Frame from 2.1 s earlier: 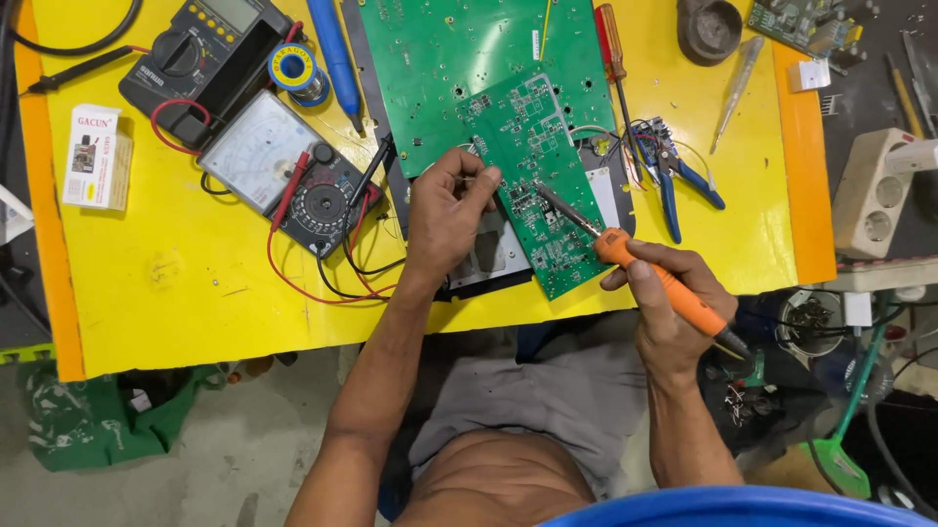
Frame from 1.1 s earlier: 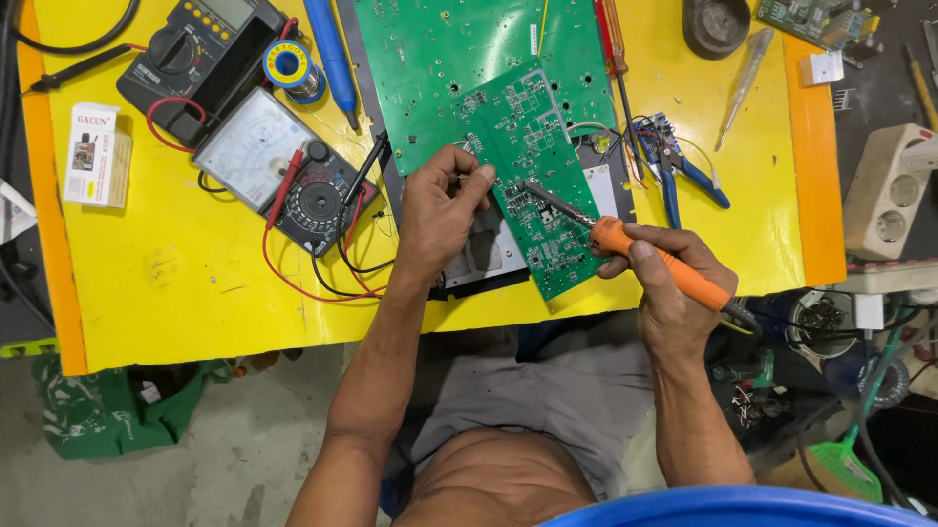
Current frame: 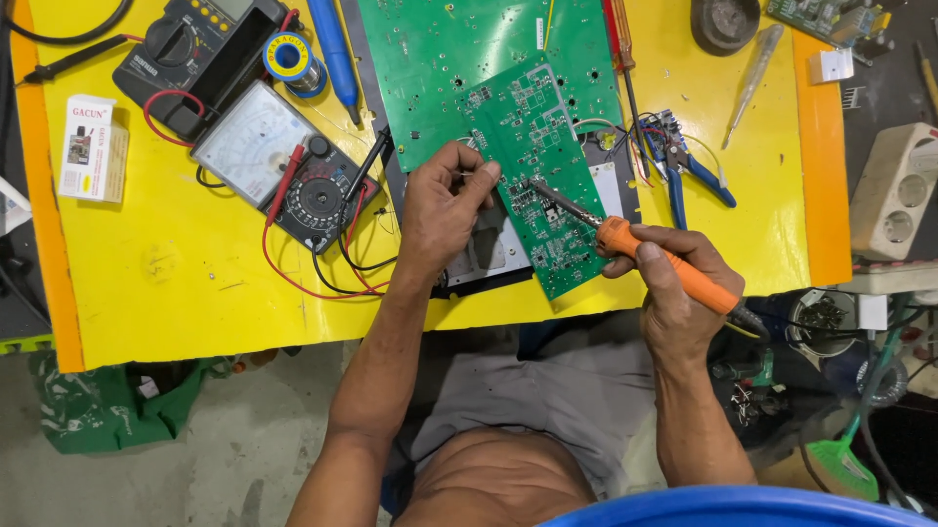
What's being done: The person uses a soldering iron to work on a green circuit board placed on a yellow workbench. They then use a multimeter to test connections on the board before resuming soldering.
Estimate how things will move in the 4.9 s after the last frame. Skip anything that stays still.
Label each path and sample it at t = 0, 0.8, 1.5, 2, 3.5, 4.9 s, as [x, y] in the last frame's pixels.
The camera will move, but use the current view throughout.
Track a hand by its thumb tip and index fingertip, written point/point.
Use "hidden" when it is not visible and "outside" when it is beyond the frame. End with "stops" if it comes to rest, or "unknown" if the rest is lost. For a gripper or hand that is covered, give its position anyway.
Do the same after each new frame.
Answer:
orange soldering iron: [639, 249] [589, 288] [544, 301] [500, 304] [600, 290] [911, 99]
narrow green circuit board: [535, 176] [536, 180] [537, 181] [530, 180] [548, 181] [555, 180]
left hand: [494, 165]/[490, 177] [502, 166]/[494, 177] [501, 167]/[494, 175] [498, 173]/[494, 182] [506, 168]/[503, 183] [509, 186]/[495, 163]
right hand: [644, 247]/[638, 231] [579, 296]/[588, 270] [548, 304]/[555, 285] [513, 303]/[518, 289] [583, 298]/[595, 284] [928, 116]/[919, 82]

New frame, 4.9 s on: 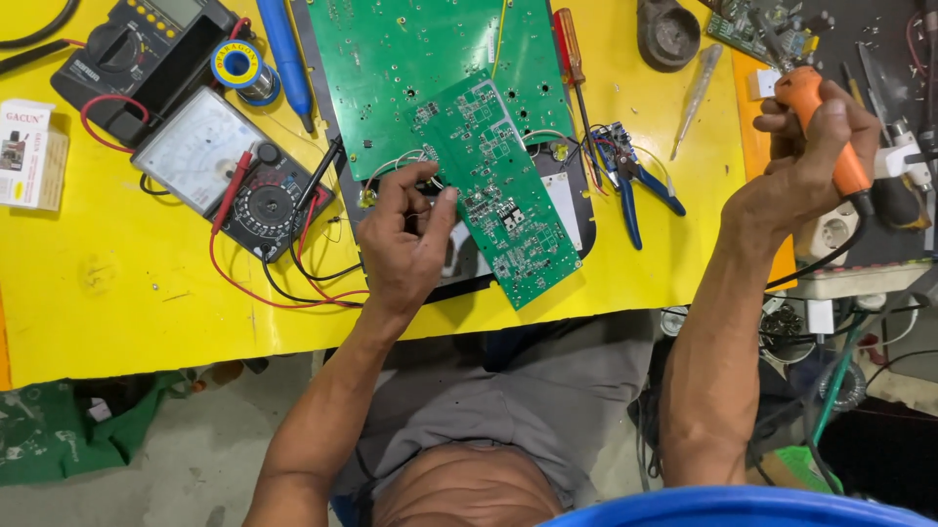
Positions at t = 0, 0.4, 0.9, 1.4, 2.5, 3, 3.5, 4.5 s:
orange soldering iron: [812, 108] [769, 54] [761, 55] stops
narrow green circuit board: [495, 187] [498, 190] [494, 188] [471, 196] stops
left hand: [449, 193]/[435, 170] [460, 187]/[443, 221] [474, 181]/[451, 214] [427, 192]/[421, 185] [451, 208]/[451, 203] [446, 210]/[447, 203] [443, 211]/[446, 200] [55, 238]/[86, 220]
right hand: [836, 126]/[828, 94] [781, 56]/[763, 46] [558, 209]/[550, 216] [528, 238]/[526, 243] [527, 243]/[525, 245] [528, 244]/[524, 245] [528, 243]/[524, 246] [546, 300]/[557, 279]

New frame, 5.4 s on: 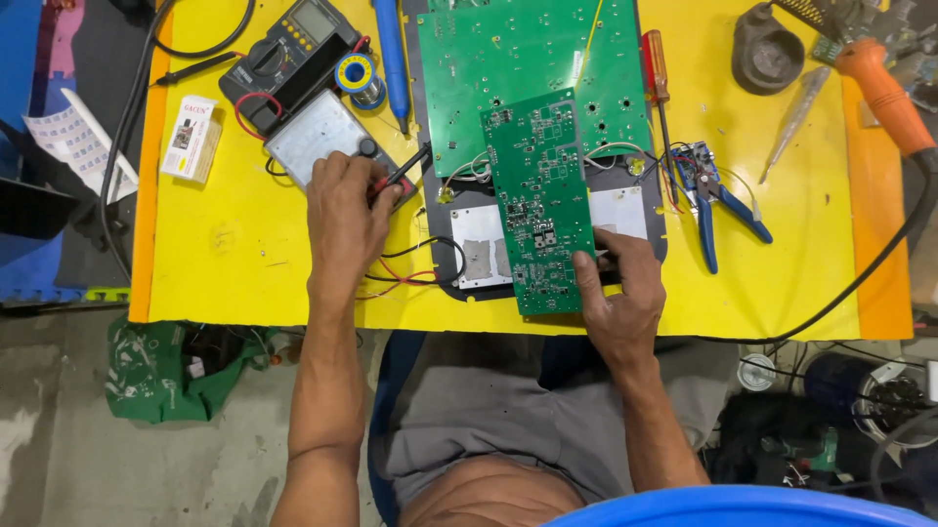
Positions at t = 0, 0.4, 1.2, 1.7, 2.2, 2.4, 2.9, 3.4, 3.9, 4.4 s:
red multimeter probe: [352, 184] [305, 202] [387, 297] [511, 305] [507, 308] [480, 260] [483, 249] stops
black multimeter probe: [405, 168] [345, 167] [621, 300] [562, 282] [576, 291] [590, 269] [559, 278] stops
left hand: [396, 191]/[382, 179] [321, 187]/[319, 184] [394, 269]/[395, 222] [505, 300]/[510, 239] [513, 339]/[532, 308] [498, 271]/[505, 243] [498, 247]/[505, 227] stops
right hand: [578, 252]/[596, 235] [582, 275]/[597, 252] [617, 269]/[620, 261] [526, 299]/[539, 280] [550, 298]/[550, 291] [582, 271]/[592, 232] [543, 253]/[541, 240] stops

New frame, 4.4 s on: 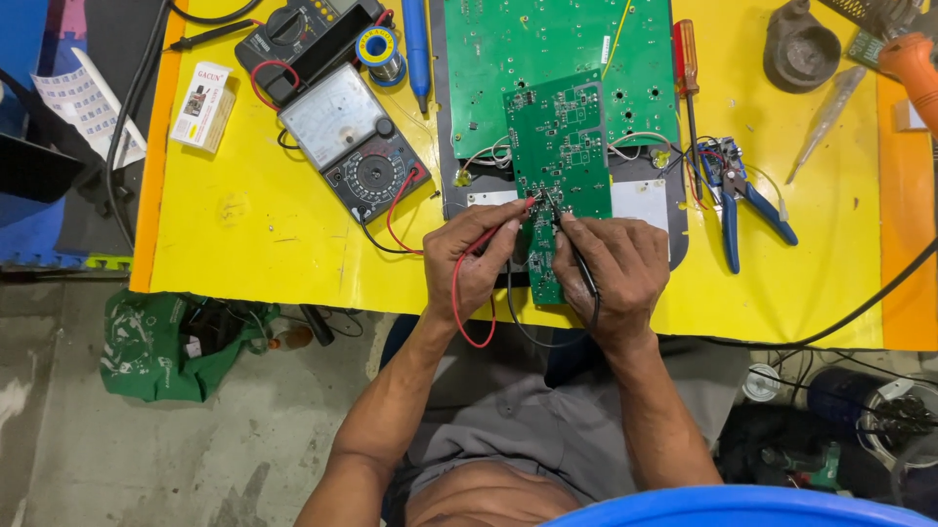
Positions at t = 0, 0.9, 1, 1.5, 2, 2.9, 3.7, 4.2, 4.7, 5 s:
red multimeter probe: [500, 224] [498, 224] [498, 224] [499, 224] [498, 225] [498, 224] [496, 223] [498, 305] [544, 276] [588, 257]
black multimeter probe: [579, 258] [578, 257] [578, 258] [580, 255] [579, 254] [578, 252] [581, 253] [584, 326] [501, 282] [451, 259]
left hand: [519, 222]/[526, 203] [518, 221]/[525, 202] [517, 220]/[526, 202] [519, 221]/[526, 203] [517, 221]/[526, 201] [515, 222]/[524, 204] [513, 222]/[522, 201] [544, 297]/[553, 291] [509, 261]/[497, 259] [479, 238]/[471, 197]
right hand: [562, 230]/[560, 218] [564, 228]/[561, 220] [563, 227]/[562, 218] [563, 227]/[560, 213] [561, 224]/[559, 212] [560, 223]/[560, 211] [562, 226]/[562, 212] [540, 300]/[544, 278] [586, 270]/[564, 249] [586, 236]/[586, 223]

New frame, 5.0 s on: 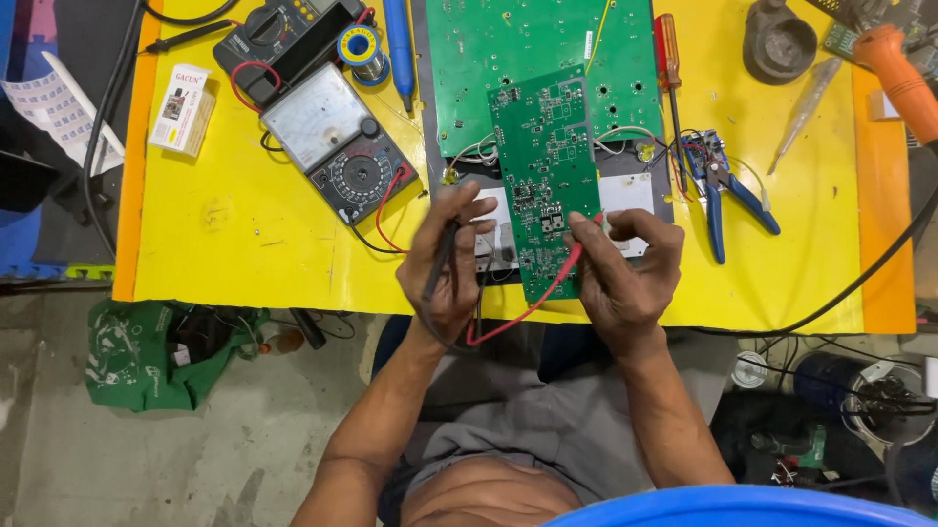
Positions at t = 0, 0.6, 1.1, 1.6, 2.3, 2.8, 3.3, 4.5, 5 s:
red multimeter probe: [577, 250] [557, 228] stops
black multimeter probe: [441, 256] [484, 241] stops
left hand: [468, 235]/[459, 194] [515, 220]/[514, 197] stops
right hand: [575, 230]/[575, 217] [547, 222]/[545, 212] [547, 222]/[542, 211] stops

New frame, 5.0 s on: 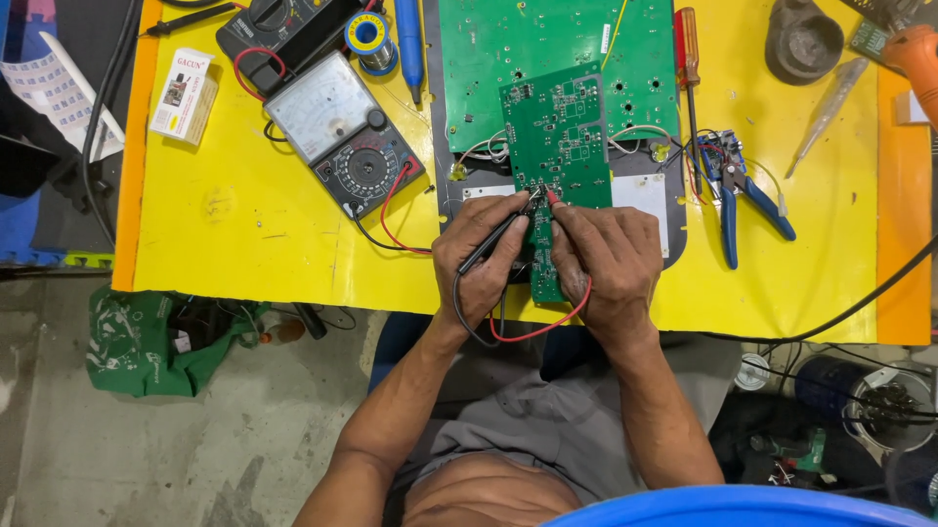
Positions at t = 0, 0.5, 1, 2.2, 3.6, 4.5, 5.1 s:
orange soldering iron: [919, 64] [919, 64] [919, 64] [919, 64] [919, 64] outside [625, 305]
narrow green circuit board: [561, 179] [564, 185] [564, 184] [567, 190] [578, 182] stops
red multimeter probe: [567, 224] [610, 214] [609, 213] [608, 211] [534, 303] [590, 307] [590, 307]
black multimeter probe: [491, 240] [493, 220] [501, 213] [493, 215] stops
left hand: [522, 218]/[524, 194] [527, 182]/[513, 167] [535, 179]/[510, 165] [535, 183]/[518, 171] [535, 187]/[529, 178] stops
right hand: [554, 220]/[553, 206] [597, 227]/[589, 204] [596, 224]/[587, 201] [593, 222]/[582, 199] [534, 333]/[512, 312] outside [602, 302]/[615, 288]

